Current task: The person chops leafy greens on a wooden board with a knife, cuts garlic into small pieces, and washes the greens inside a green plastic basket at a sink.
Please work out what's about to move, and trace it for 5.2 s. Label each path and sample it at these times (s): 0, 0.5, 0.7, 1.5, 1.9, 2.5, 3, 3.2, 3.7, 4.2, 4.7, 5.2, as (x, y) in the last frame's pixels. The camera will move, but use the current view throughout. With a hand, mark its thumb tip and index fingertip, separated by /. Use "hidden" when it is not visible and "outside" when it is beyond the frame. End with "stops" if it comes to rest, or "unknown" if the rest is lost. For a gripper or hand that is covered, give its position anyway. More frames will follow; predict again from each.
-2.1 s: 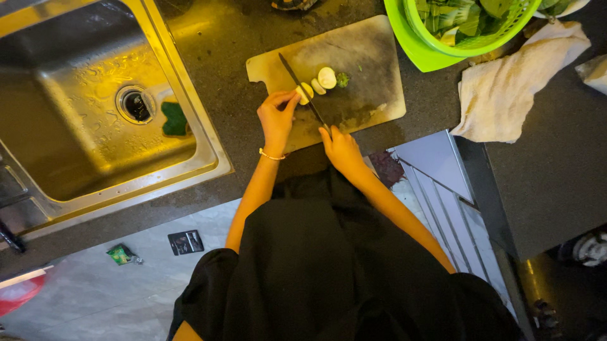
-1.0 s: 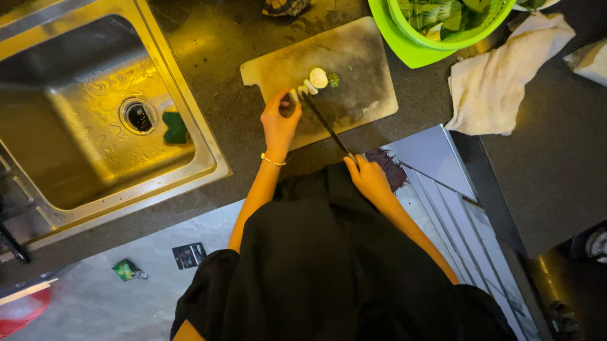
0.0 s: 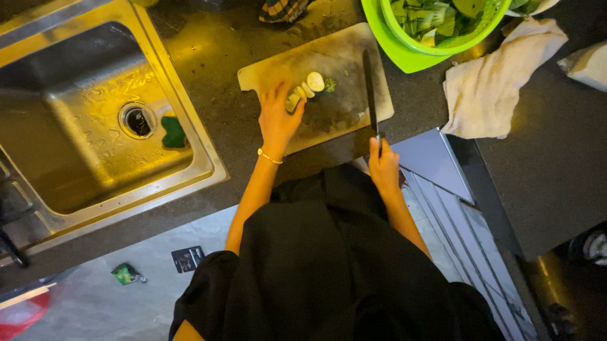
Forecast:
kitchen knife with wooden handle: (374, 116) (358, 122) (366, 115) (350, 127) (339, 109) (347, 124) (345, 128) (345, 128) (342, 123) (350, 131) (343, 129) (342, 131)
pale sliced garlic-like vegetable pieces: (303, 91) (317, 79) (320, 82) (328, 84) (327, 88) (324, 91) stops
small green vegetable stem cap: (330, 84) (342, 70) (362, 60) stops
left hand: (302, 102)/(289, 83) (317, 83)/(312, 75) (323, 82)/(317, 74) (330, 83)/(321, 89) (330, 87)/(321, 92) (321, 90)/(316, 88) (321, 88)/(315, 87) (321, 88)/(315, 87) (322, 90)/(315, 88) (320, 93)/(313, 88) stops
right hand: (373, 140)/(374, 145) (363, 145)/(367, 150) (366, 140)/(369, 147) (355, 149)/(362, 156) (345, 134)/(354, 140) (355, 148)/(357, 151) (351, 151)/(357, 155) (352, 151)/(358, 156) (347, 145)/(351, 152) (355, 151)/(362, 157) (351, 151)/(357, 158) (347, 151)/(357, 158)

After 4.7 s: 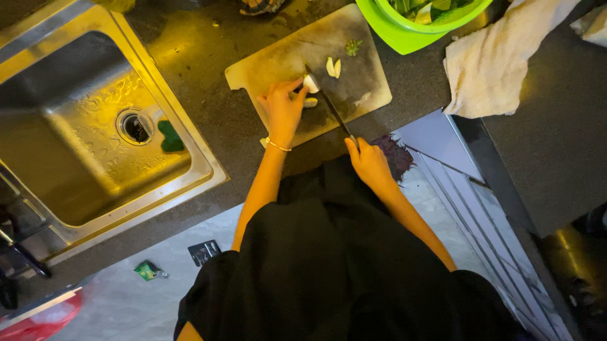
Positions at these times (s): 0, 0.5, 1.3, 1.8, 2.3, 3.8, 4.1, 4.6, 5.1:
kitchen knife with wooden handle: (339, 118) (339, 120) (353, 117) (355, 126) (350, 115) (338, 103) (332, 93) (354, 129) (407, 116)
pale sliced garlic-like vegetable pieces: (311, 83) (312, 82) (328, 70) (328, 70) (322, 66) (325, 66) (324, 66) (326, 69) (327, 91)
left hand: (308, 89)/(302, 81) (309, 86)/(302, 82) (321, 90)/(311, 76) (327, 88)/(316, 69) (317, 76)/(310, 65) (318, 74)/(315, 69) (320, 75)/(315, 68) (314, 82)/(306, 61) (343, 101)/(339, 94)
right hand: (348, 141)/(356, 147) (345, 141)/(356, 147) (359, 140)/(366, 145) (363, 148)/(365, 152) (357, 140)/(364, 145) (346, 128)/(350, 134) (338, 118)/(347, 127) (367, 156)/(371, 160) (409, 140)/(415, 149)

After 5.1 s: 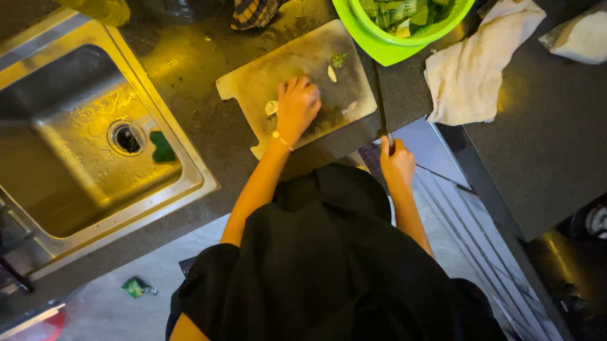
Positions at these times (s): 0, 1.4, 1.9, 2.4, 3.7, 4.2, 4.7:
kitchen knife with wooden handle: (383, 116) hidden (380, 117) (380, 117) (399, 121) (377, 142) (358, 124)
pale sliced garlic-like vegetable pieces: (305, 90) (301, 103) (300, 110) stops
small green vegetable stem cap: (338, 60) (332, 57) outside hidden hidden hidden hidden
left hand: (320, 98)/(316, 92) (290, 93)/(286, 94) (219, 128)/(169, 130) (215, 130)/(191, 117) (342, 107)/(334, 109) (350, 112)/(338, 105) (348, 111)/(339, 108)
right hand: (385, 138)/(391, 147) (332, 55)/(336, 50) outside outside (400, 142)/(405, 129) (385, 159)/(383, 137) (371, 149)/(364, 126)

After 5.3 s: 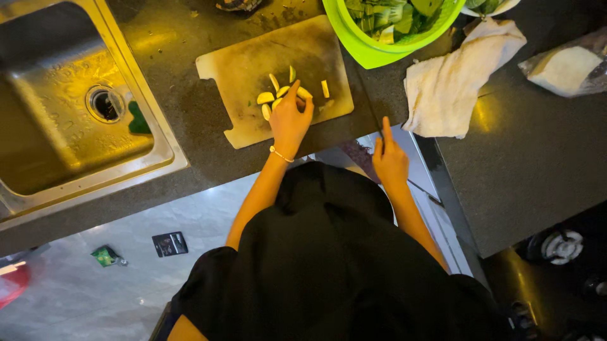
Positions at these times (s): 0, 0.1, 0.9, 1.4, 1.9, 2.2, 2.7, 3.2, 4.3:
kitchen knife with wooden handle: (375, 121) (377, 120) (348, 98) stops
green plastic colander basket: (398, 12) (398, 12) (398, 12) outside (243, 38) outside outside outside outside
chopped leafy greens: (392, 16) (392, 16) (392, 16) outside (244, 49) outside outside outside outside
pale sliced garlic-like vegetable pieces: (282, 95) (282, 92) (285, 97) (266, 93) stops
left hand: (309, 101)/(298, 84) (302, 103)/(293, 86) (268, 105)/(263, 86) (252, 117)/(251, 106) (203, 122)/(168, 107) (83, 158)/(96, 147) outside outside outside
right hand: (374, 139)/(383, 117) (377, 133)/(387, 113) (281, 117)/(291, 69) (421, 28)/(437, 20) (343, 54)/(345, 49) (141, 85)/(141, 76) outside outside outside

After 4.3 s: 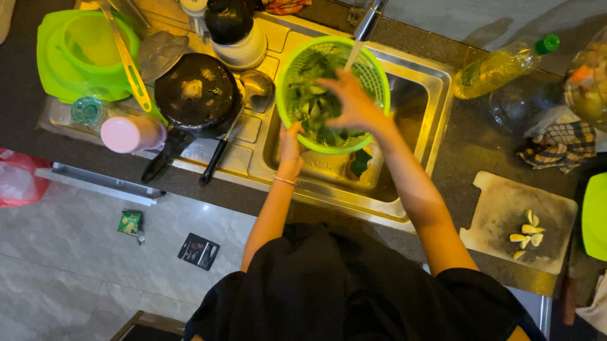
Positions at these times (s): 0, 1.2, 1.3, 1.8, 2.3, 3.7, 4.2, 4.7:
green plastic colander basket: (333, 95) (330, 104) (331, 108) (335, 106) (346, 116) (342, 117) (336, 109) (340, 107)
chopped leafy greens: (322, 102) (328, 109) (328, 114) (330, 111) (344, 124) (339, 129) (332, 124) (336, 117)
left hand: (300, 126)/(298, 122) (298, 134)/(296, 128) (299, 135)/(297, 129) (302, 134)/(299, 121) (307, 138)/(306, 129) stops
right hand: (321, 124)/(316, 84) (375, 39)/(369, 35) (372, 26)/(367, 27) (344, 83)/(356, 57) (319, 137)/(315, 106) (314, 141)/(314, 112) (340, 162)/(328, 105) (348, 128)/(340, 100)

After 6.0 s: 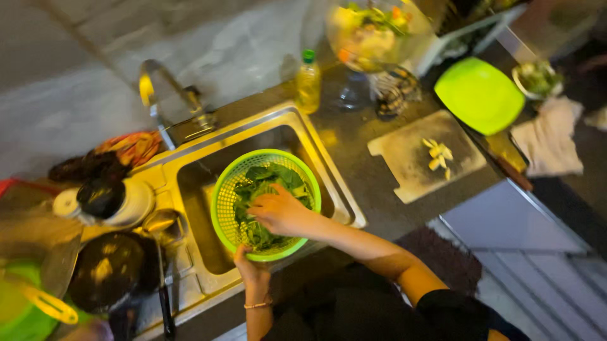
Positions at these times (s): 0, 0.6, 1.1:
green plastic colander basket: (267, 205) (268, 186) (296, 168)
chopped leafy greens: (270, 204) (277, 187) (302, 169)
left hand: (249, 246)/(251, 234) (263, 223)/(264, 214) (291, 199)/(291, 189)
right hand: (258, 219)/(244, 208) (337, 188)/(336, 181) (404, 162)/(404, 153)

